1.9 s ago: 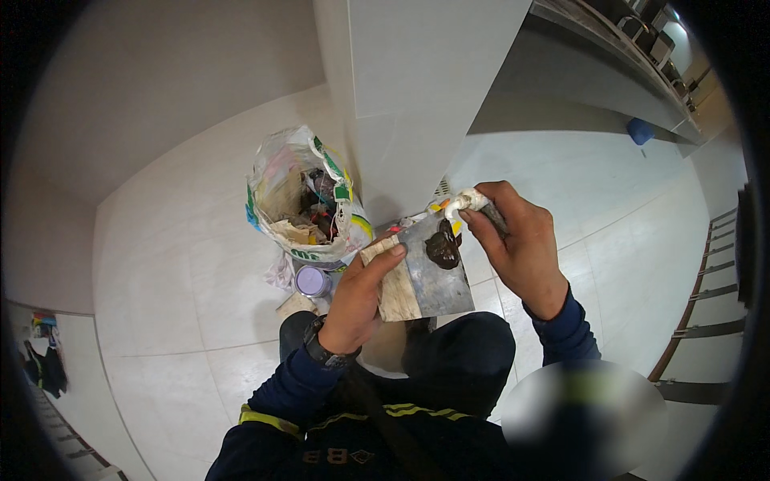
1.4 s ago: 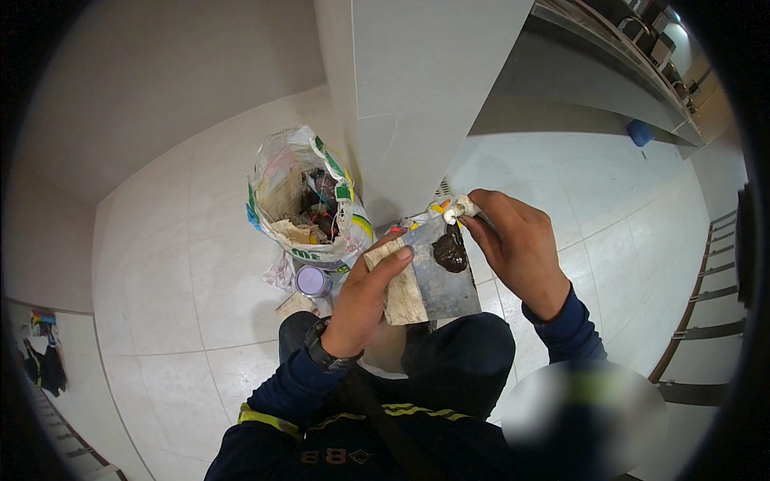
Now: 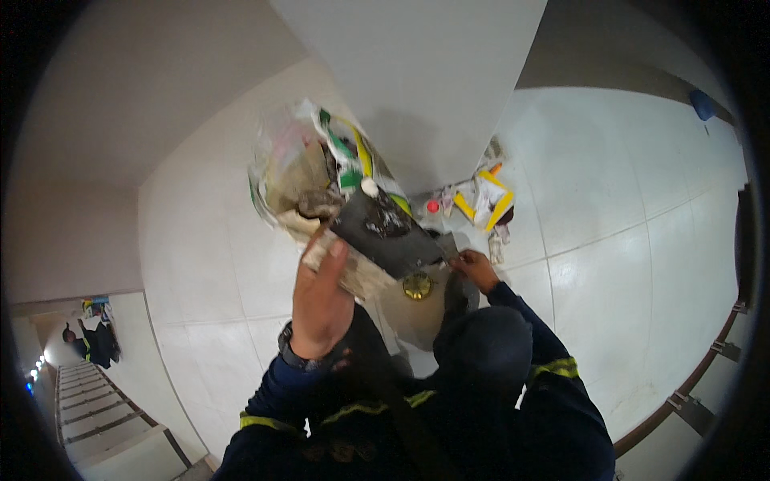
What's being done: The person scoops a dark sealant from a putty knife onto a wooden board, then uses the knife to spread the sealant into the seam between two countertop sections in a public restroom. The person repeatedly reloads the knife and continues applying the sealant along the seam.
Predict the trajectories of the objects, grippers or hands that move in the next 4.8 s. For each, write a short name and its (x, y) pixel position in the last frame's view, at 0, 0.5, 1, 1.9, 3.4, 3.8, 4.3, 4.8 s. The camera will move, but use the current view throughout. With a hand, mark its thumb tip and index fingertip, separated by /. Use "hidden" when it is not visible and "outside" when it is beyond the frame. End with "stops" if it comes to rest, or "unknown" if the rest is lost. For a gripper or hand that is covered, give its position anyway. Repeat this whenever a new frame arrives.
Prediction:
wide scraper with wooden grip: (373, 240) (459, 470) hidden hidden hidden hidden hidden hidden
narrow metal putty knife: (448, 251) (570, 351) hidden hidden hidden hidden hidden hidden
left hand: (331, 242)/(341, 209) outside/(402, 337) unknown
right hand: (451, 262)/(455, 263) (598, 365)/(585, 372) unknown

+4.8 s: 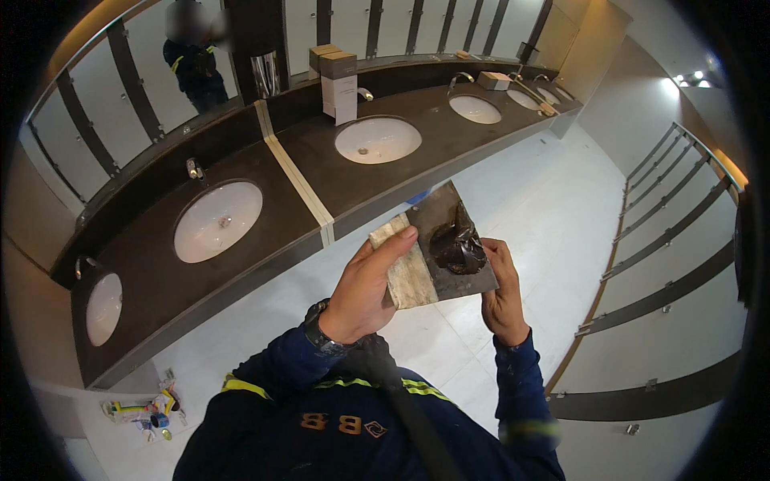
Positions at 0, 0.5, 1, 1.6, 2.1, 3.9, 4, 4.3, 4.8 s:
wide scraper with wooden grip: (433, 250) (430, 227) (460, 252) (449, 258) (447, 253) (464, 271) (466, 271) (440, 262) (444, 259)
narrow metal putty knife: (484, 249) (474, 246) (519, 238) (494, 236) (520, 235) (497, 255) (503, 252) (516, 232) (492, 256)
left hand: (398, 232)/(414, 219) (421, 236)/(417, 209) (454, 263)/(454, 234) (433, 237)/(438, 228) (439, 254)/(429, 223) (466, 275)/(465, 245) (467, 279)/(466, 248) (411, 242)/(421, 237) (422, 251)/(438, 236)
right hand: (489, 264)/(477, 238) (487, 249)/(477, 250) (537, 244)/(522, 242) (504, 265)/(493, 237) (543, 261)/(522, 242) (511, 257)/(498, 264) (518, 254)/(504, 260) (524, 245)/(516, 226) (496, 283)/(490, 254)

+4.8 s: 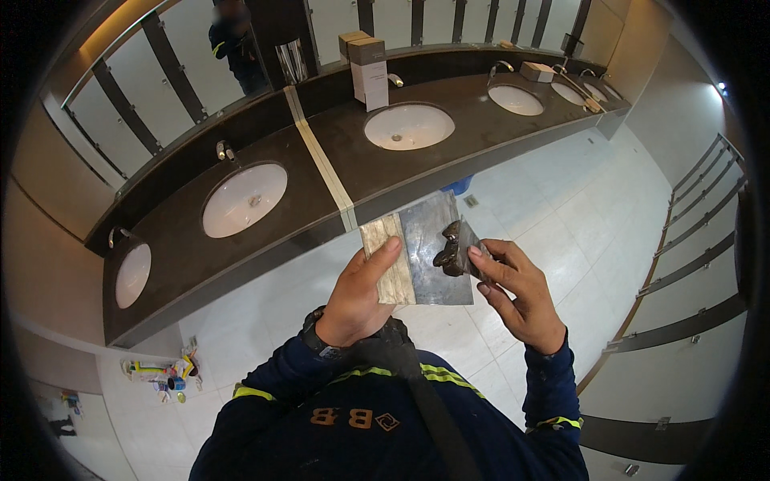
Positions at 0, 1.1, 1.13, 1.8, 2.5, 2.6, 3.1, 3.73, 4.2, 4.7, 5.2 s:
wide scraper with wooden grip: (416, 253) (395, 222) (390, 218) (452, 280) (426, 251) (416, 244) (412, 237) (427, 240) (426, 234) (459, 252) (421, 208)
narrow metal putty knife: (475, 255) (509, 232) (509, 237) (506, 237) (492, 236) (511, 225) (488, 230) (483, 231) (506, 212) (488, 227) (471, 241)
left hand: (388, 241)/(415, 226) (386, 260)/(377, 216) (380, 255)/(369, 212) (438, 290)/(441, 259) (402, 243)/(419, 224) (396, 258)/(401, 229) (405, 230)/(411, 228) (399, 231)/(421, 215) (400, 228)/(427, 209) (424, 241)/(442, 222) (414, 225)/(424, 206)
right hand: (482, 287)/(467, 252) (521, 235)/(509, 243) (525, 241)/(513, 247) (526, 242)/(509, 246) (503, 271)/(487, 239) (518, 263)/(502, 231) (503, 274)/(470, 245) (493, 268)/(483, 228) (493, 248)/(498, 205) (491, 237)/(487, 207) (485, 243)/(478, 244)

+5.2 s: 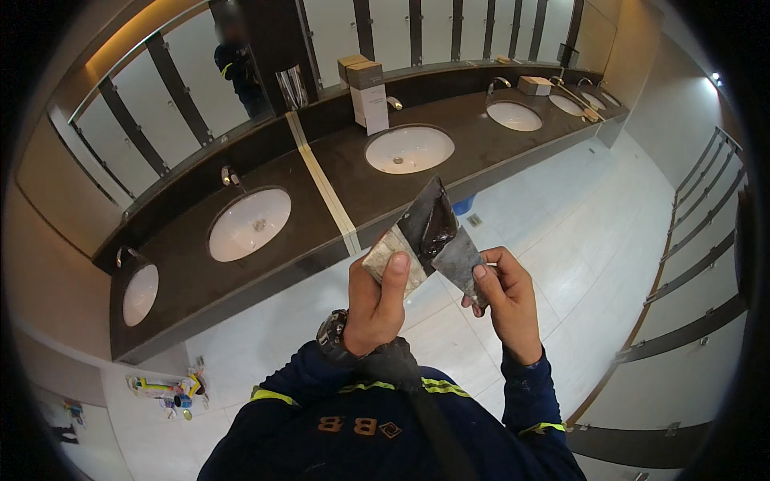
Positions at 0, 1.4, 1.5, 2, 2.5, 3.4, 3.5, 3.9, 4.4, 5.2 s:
wide scraper with wooden grip: (411, 238) (425, 267) (423, 265) (418, 267) (442, 249) (300, 190) (283, 191) (283, 176) (283, 169) (283, 169)
narrow metal putty knife: (463, 267) (514, 242) (503, 250) (483, 247) (488, 227) (352, 143) (337, 137) (314, 144) (309, 148) (310, 149)
left hand: (404, 255)/(415, 236) (411, 267)/(417, 247) (408, 264)/(414, 246) (411, 263)/(425, 257) (419, 247)/(438, 228) (290, 201)/(290, 190) (275, 197)/(276, 188) (276, 179)/(278, 173) (277, 172)/(278, 167) (276, 173)/(278, 168)
right hand: (477, 268)/(471, 269) (536, 278)/(514, 245) (533, 284)/(497, 259) (519, 284)/(477, 255) (487, 265)/(478, 227) (373, 142)/(349, 141) (355, 135)/(335, 134) (324, 141)/(315, 142) (318, 145)/(309, 146) (318, 145)/(310, 146)

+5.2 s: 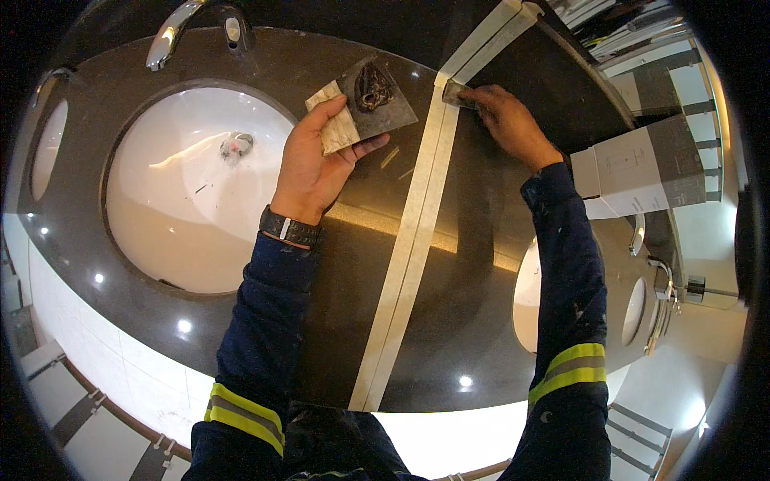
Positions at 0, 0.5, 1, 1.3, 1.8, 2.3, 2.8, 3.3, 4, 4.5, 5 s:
wide scraper with wooden grip: (361, 105) (363, 104) (359, 102) (362, 101) (375, 129) (362, 112) (359, 104) (359, 106) (377, 138) (388, 151) (375, 126)
narrow metal putty knife: (461, 95) (466, 103) (464, 115) (456, 130) (467, 117) (468, 141) (459, 159) (451, 189) (478, 185) (445, 171) (435, 239)
left hand: (334, 99)/(351, 88) (336, 98)/(354, 86) (333, 97)/(353, 85) (337, 95)/(357, 82) (362, 116)/(373, 112) (346, 117)/(351, 102) (334, 104)/(345, 92) (335, 100)/(348, 90) (371, 125)/(381, 122) (383, 142)/(391, 134) (358, 117)/(372, 103)
right hand: (483, 109)/(467, 93) (490, 118)/(472, 100) (494, 131)/(475, 114) (482, 148)/(463, 130) (508, 141)/(480, 114) (500, 163)/(475, 140) (487, 175)/(465, 156) (483, 208)/(463, 186) (508, 218)/(486, 188) (481, 198)/(455, 171) (464, 258)/(441, 238)

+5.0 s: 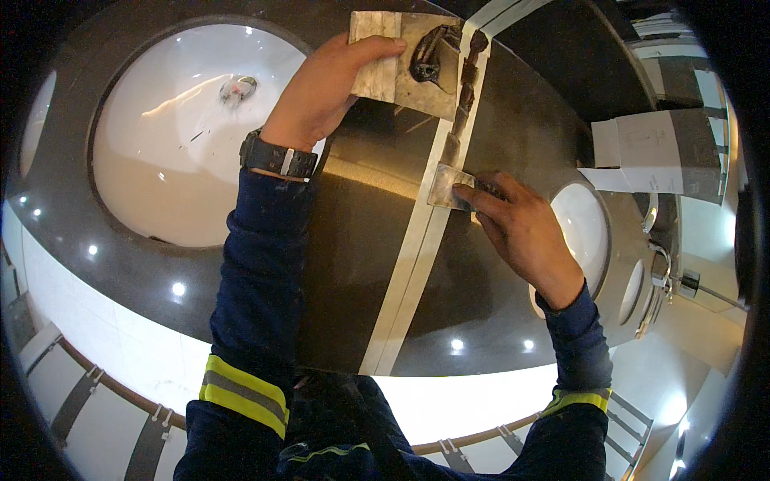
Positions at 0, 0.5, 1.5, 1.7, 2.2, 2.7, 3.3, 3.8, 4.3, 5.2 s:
wide scraper with wooden grip: (405, 61) (407, 62) (396, 51) (404, 48) (415, 65) (409, 76) (408, 82) (407, 69) (408, 69) (398, 67)
narrow metal putty knife: (460, 189) (450, 222) (539, 86) (520, 34) (485, 88) (529, 79) (512, 81) (501, 42) (507, 42) (499, 64)
left hand: (388, 48)/(402, 38) (385, 48)/(406, 37) (381, 42)/(394, 39) (382, 37)/(403, 33) (396, 70)/(405, 54) (402, 59)/(403, 59) (403, 69)/(399, 67) (399, 57)/(400, 53) stops
right hand: (489, 211)/(466, 187) (480, 246)/(460, 226) (552, 118)/(543, 89) (537, 86)/(532, 48) (492, 111)/(483, 70) (552, 113)/(536, 83) (526, 86)/(528, 75) (510, 51)/(515, 46) (517, 49)/(527, 45) (512, 66)/(514, 71)

